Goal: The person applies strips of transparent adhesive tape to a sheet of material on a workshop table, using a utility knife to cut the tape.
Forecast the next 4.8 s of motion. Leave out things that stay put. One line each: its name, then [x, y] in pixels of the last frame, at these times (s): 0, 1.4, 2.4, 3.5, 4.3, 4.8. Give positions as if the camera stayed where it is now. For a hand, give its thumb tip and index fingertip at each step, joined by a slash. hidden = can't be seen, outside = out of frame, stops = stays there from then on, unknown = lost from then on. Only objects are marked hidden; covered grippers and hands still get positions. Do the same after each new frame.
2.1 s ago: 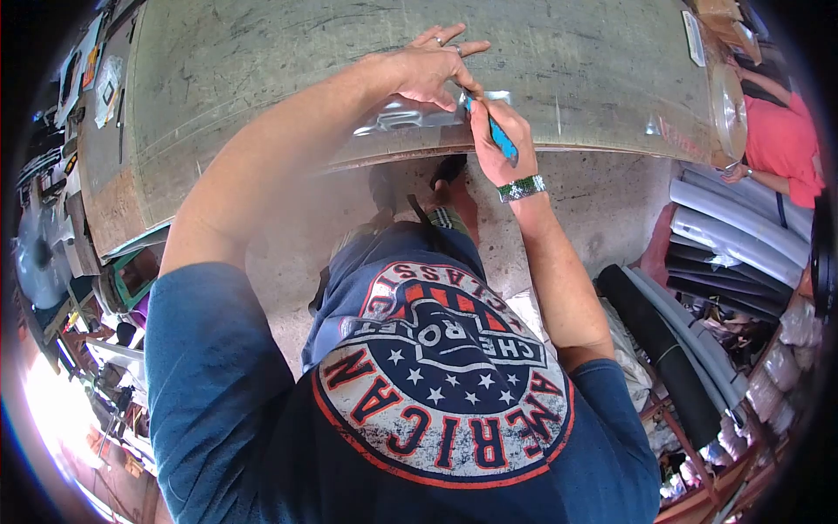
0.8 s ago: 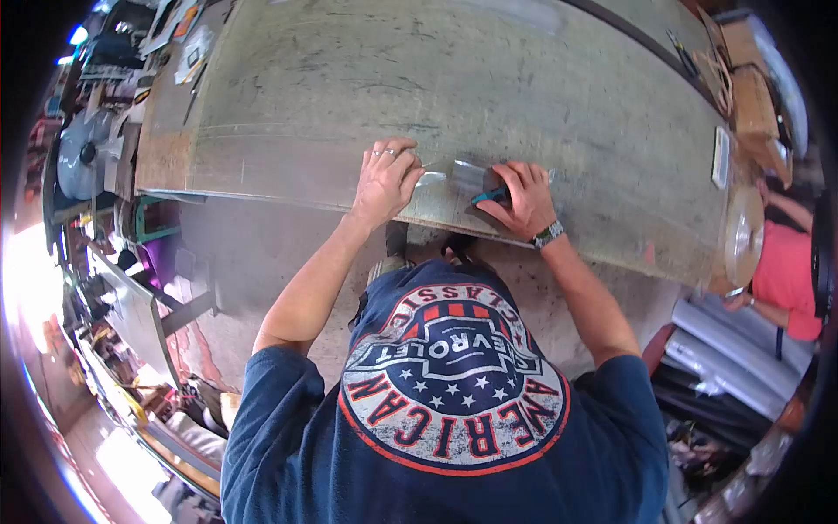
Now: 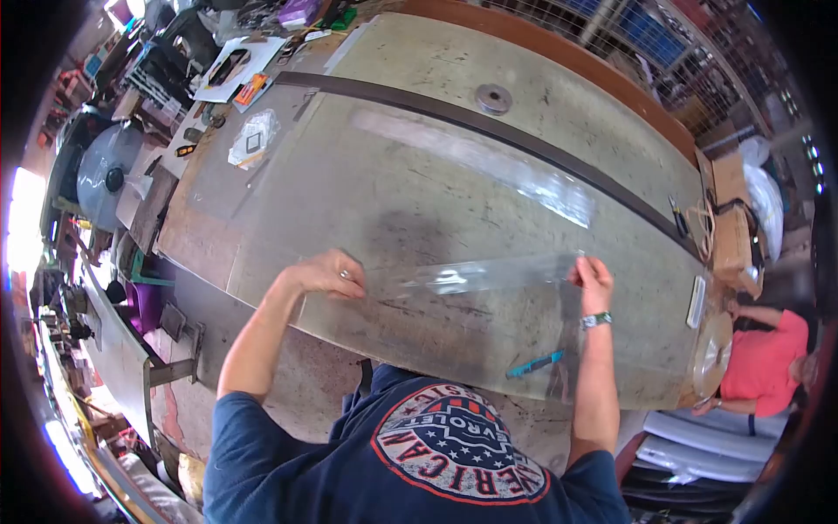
blue utility knife: [536, 364] [536, 364] [549, 342] [543, 297] stops
clear tape strip: [471, 275] [503, 161] hidden hidden hidden hidden
clear tape strip: hidden hidden [567, 387] [473, 432] [286, 319] [312, 311]
left hand: [361, 297]/[358, 294] [372, 189]/[367, 203] [547, 354]/[556, 335] [469, 444]/[466, 436] [233, 288]/[231, 282] [241, 271]/[231, 263]
right hand: [580, 259]/[577, 264] [642, 340]/[638, 342] [562, 393]/[565, 391] [492, 426]/[474, 401] [411, 357]/[414, 356] [443, 351]/[448, 352]

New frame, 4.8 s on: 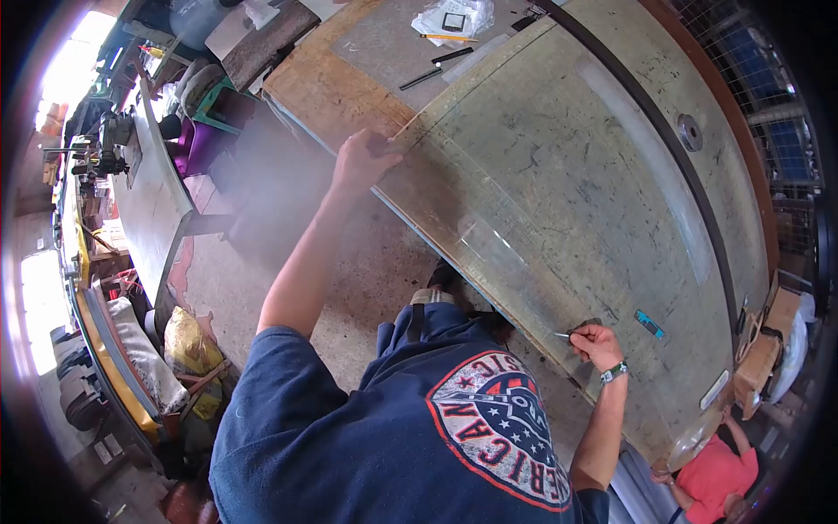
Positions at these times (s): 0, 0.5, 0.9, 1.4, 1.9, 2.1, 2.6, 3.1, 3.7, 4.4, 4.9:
clear tape strip: [474, 242] [474, 236] [478, 237] [517, 288] [532, 294] [535, 296] [535, 297] [534, 296] [558, 318] [572, 336] [574, 332]
left hand: [398, 158]/[383, 142] [397, 154]/[382, 143] [395, 154]/[382, 142] [392, 150]/[381, 141] [390, 148]/[379, 138] [389, 147]/[378, 138] [383, 143]/[373, 134] [382, 143]/[373, 135] [560, 231]/[558, 198] [593, 365]/[605, 369] [594, 363]/[605, 366]
right hand: [572, 336]/[573, 338] [573, 338]/[573, 340] [574, 341]/[575, 343] [595, 368]/[597, 373] [603, 371]/[606, 375] [605, 372]/[609, 376] [606, 372]/[610, 378] [605, 371]/[611, 381] [606, 373]/[612, 378] [606, 375]/[612, 373] [648, 386]/[653, 385]

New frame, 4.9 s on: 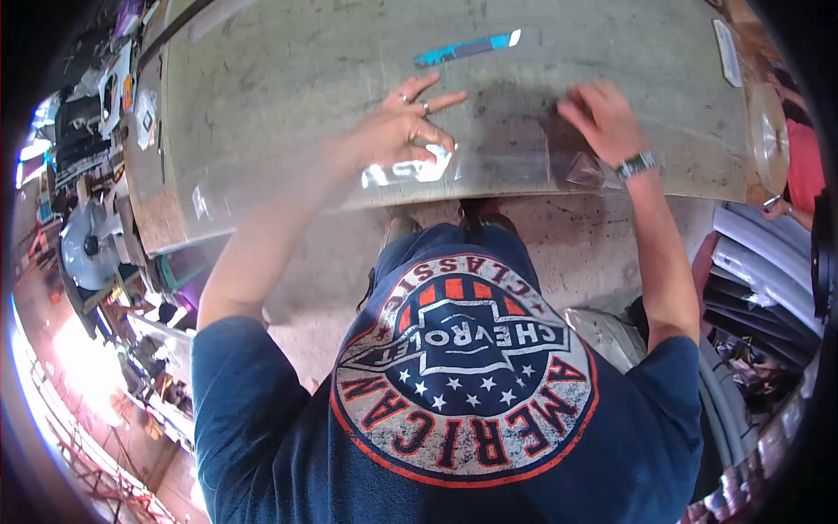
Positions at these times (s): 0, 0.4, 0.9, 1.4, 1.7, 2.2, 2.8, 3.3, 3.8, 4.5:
blue utility knife: [467, 48] [459, 60] [624, 97] [516, 217] [469, 204] [468, 194] [456, 204] [511, 208] [499, 128] [499, 126]
clear tape strip: [321, 177] [307, 183] [282, 188] [289, 201] [289, 201] [287, 203] [286, 202] [274, 195] [265, 193] [279, 205]
left hand: [427, 163]/[448, 149] [424, 160]/[448, 145] [427, 164]/[449, 152] [426, 163]/[450, 151] [426, 162]/[450, 151] [427, 162]/[449, 150] [426, 163]/[450, 149] [416, 157]/[443, 144] [383, 143]/[374, 130] [361, 214]/[369, 187]
right hand: [564, 107]/[579, 100] [460, 59]/[458, 50] [608, 60]/[604, 78] [500, 207]/[485, 208] [448, 197]/[454, 191] [447, 190]/[452, 186] [438, 206]/[449, 211] [461, 226]/[501, 171] [458, 145]/[462, 130] [473, 146]/[465, 128]

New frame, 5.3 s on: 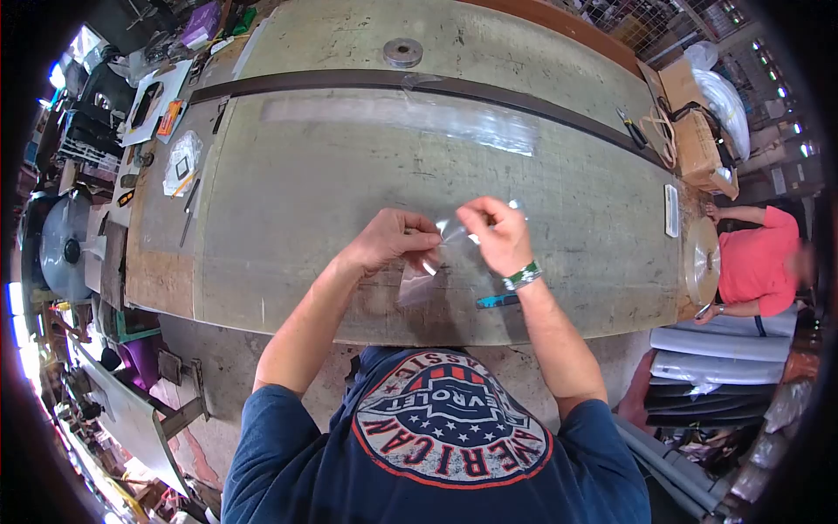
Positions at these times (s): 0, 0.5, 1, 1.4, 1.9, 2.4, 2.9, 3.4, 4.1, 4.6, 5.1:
clear tape strip: [439, 242] [390, 127] [376, 83] [394, 84] [394, 84] [394, 84] hidden hidden hidden hidden hidden
clear tape strip: [422, 89] [422, 89] [422, 89] [437, 62] [465, 15] [438, 29] [392, 103] [368, 111] [362, 113] [396, 112] [387, 113]
left hand: [436, 240]/[437, 240] [317, 155]/[320, 159] [258, 96]/[249, 93] [435, 80]/[415, 79] outside [398, 27]/[406, 14] [315, 92]/[312, 91] [280, 101]/[279, 96] [283, 106]/[262, 90] [282, 103]/[267, 88] [314, 131]/[310, 92]
right hand: [464, 214]/[465, 212] [543, 141]/[540, 150] [524, 130]/[523, 134] [525, 133]/[529, 138] outside [482, 19]/[485, 19] [504, 115]/[499, 109] [522, 120]/[515, 111] [481, 128]/[483, 114] [518, 125]/[532, 114] [466, 128]/[481, 105]

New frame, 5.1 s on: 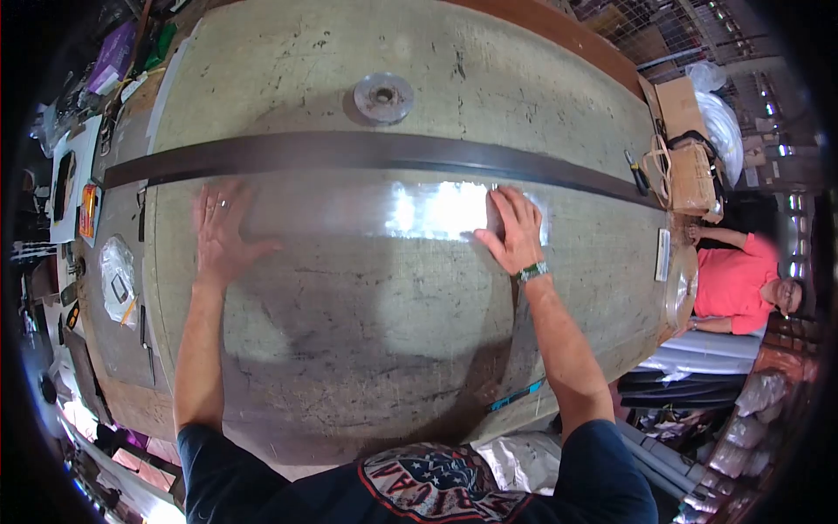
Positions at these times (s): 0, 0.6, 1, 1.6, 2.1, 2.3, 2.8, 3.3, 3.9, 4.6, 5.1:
blue utility knife: [517, 396] [517, 396] [517, 396] [538, 358] [559, 335] stops
clear tape strip: [369, 210] [406, 211] [406, 211] hidden hidden hidden hidden hidden hidden hidden hidden
clear tape strip: hidden hidden [550, 405] [493, 415] [515, 461] [501, 489] [318, 482] [286, 450] [281, 448] [325, 455] [371, 446]
left hand: [270, 245]/[252, 188] [261, 220]/[245, 186] [419, 422]/[411, 429] [519, 430]/[528, 419] [506, 461]/[504, 456] [493, 497]/[488, 483] [250, 480]/[243, 470] [196, 439]/[189, 436] [191, 437]/[186, 432] [183, 421]/[177, 414] [178, 418]/[176, 412]
right hand: [478, 228]/[496, 192] [537, 247]/[547, 221] [575, 394]/[582, 383] [553, 372]/[557, 363] [519, 461]/[513, 459] [508, 489]/[502, 484] [424, 478]/[426, 472] [405, 439]/[409, 437] [399, 440]/[402, 438] [433, 438]/[438, 432] [501, 426]/[510, 423]

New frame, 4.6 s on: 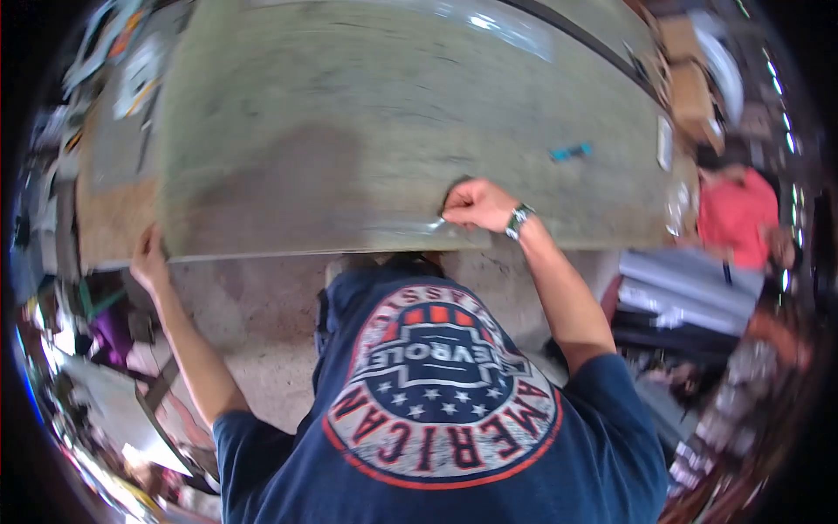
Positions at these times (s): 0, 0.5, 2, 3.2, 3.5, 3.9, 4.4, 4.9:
blue utility knife: [571, 152] [571, 152] [571, 152] [585, 162] [608, 211] [547, 283] [519, 251] [515, 246]
clear tape strip: [314, 233] [372, 227] [400, 233] [431, 225] [410, 226] [401, 225] [431, 224] [434, 224]
left hand: [157, 226]/[153, 225] [152, 227]/[152, 226] [502, 232]/[521, 223] [491, 225]/[511, 220] stops
right hand: [447, 217]/[452, 216] [522, 225]/[530, 233] [515, 229]/[532, 220] [591, 174]/[594, 167] [609, 195]/[595, 202] [547, 270]/[536, 264] [516, 239]/[508, 231] [513, 231]/[508, 225]

